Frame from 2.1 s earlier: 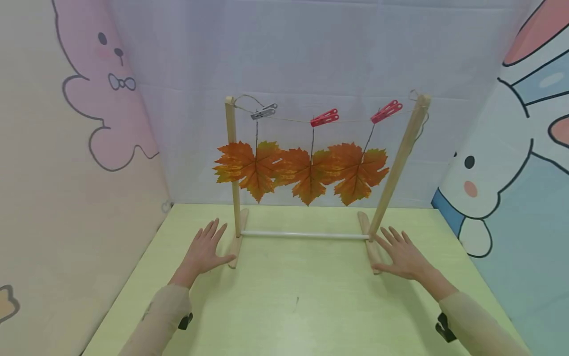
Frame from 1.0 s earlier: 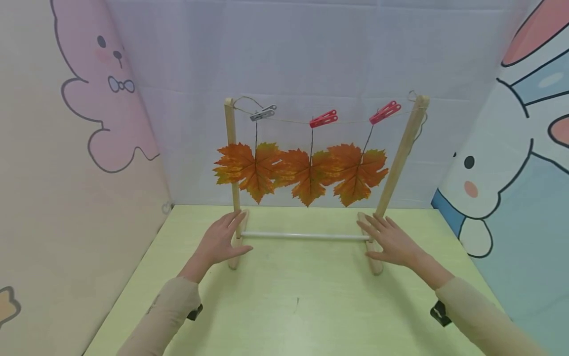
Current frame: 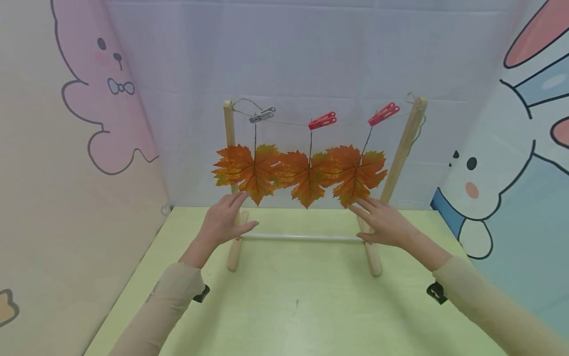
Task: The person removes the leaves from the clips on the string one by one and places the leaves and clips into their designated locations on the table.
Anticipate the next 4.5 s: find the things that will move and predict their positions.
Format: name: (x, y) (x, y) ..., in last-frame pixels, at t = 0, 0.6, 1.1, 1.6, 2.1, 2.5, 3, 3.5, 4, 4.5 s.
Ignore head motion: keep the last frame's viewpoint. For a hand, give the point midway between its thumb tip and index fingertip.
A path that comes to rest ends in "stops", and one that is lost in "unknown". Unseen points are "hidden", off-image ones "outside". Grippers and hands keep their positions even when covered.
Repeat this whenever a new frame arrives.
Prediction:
left hand: (252, 209) (252, 188) (252, 158) (254, 142) stops
right hand: (351, 221) (346, 216) (339, 212) (325, 210) (317, 200) (304, 183) (295, 170) (281, 143) (273, 117) (268, 112)

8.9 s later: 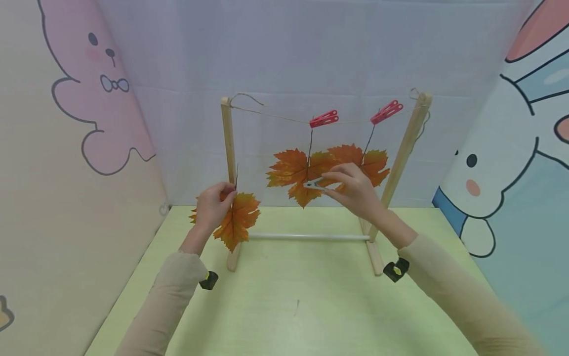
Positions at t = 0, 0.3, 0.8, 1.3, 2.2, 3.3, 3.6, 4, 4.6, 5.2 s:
orange maple leaf: (232, 218) (228, 223) (218, 235) (205, 250) (193, 280) (200, 290) (200, 291) stops
gray clothespin: (317, 184) (323, 192) (338, 204) (345, 217) (357, 237) (360, 255) (360, 262) (360, 267) stops
left hand: (234, 191) (232, 196) (220, 205) (205, 215) (199, 242) (202, 258) (203, 261) stops
right hand: (322, 185) (327, 193) (341, 206) (351, 219) (362, 240) (366, 257) (367, 265) (366, 270) stops

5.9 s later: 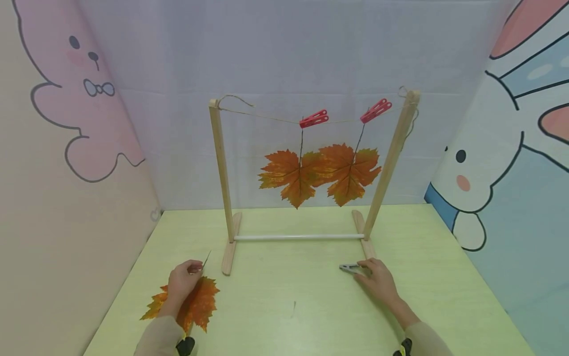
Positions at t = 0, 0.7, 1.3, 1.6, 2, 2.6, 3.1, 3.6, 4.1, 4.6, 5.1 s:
orange maple leaf: (190, 301) (190, 303) (178, 299) stops
left hand: (199, 268) (201, 269) (210, 262) (216, 255) (222, 232) (230, 200) (248, 179) (264, 163) (282, 155) (291, 151) (302, 146)
right hand: (355, 270) (353, 268) (355, 266) (355, 261) (354, 245) (348, 225) (344, 209) (342, 190) (341, 179) (336, 172) (335, 162)

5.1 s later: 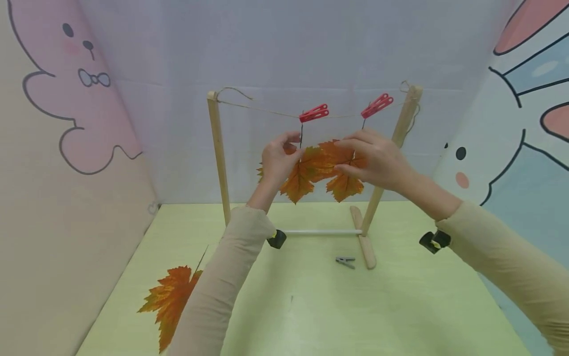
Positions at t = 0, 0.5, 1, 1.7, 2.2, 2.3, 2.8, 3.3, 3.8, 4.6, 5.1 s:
orange maple leaf: (299, 173) (299, 176) (298, 179) (298, 179) (297, 180) (296, 181) (290, 189) (282, 198) (272, 211) (250, 237) (244, 253)
red clothespin: (314, 114) (314, 114) (314, 114) (315, 114) (315, 119) (315, 119) (317, 113) (320, 106) (327, 117) (335, 158) (341, 191)
left hand: (302, 142) (304, 141) (303, 141) (302, 142) (302, 146) (301, 147) (297, 155) (289, 163) (277, 175) (257, 200) (250, 213)
right hand: (335, 158) (333, 136) (330, 114) (321, 112) (322, 118) (323, 119) (325, 110) (328, 104) (333, 116) (345, 159) (348, 193)

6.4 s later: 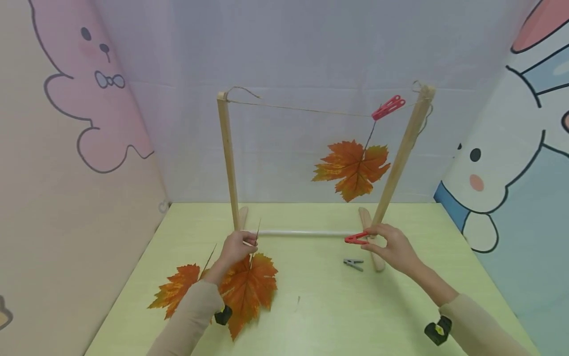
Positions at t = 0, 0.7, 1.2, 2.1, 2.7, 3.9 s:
red clothespin: (357, 238) (358, 248) (358, 259) (359, 271) (360, 282) (362, 282)
left hand: (256, 244) (254, 248) (255, 251) (256, 259) (255, 258) (253, 254)
right hand: (362, 240) (362, 250) (363, 260) (362, 272) (364, 282) (365, 284)

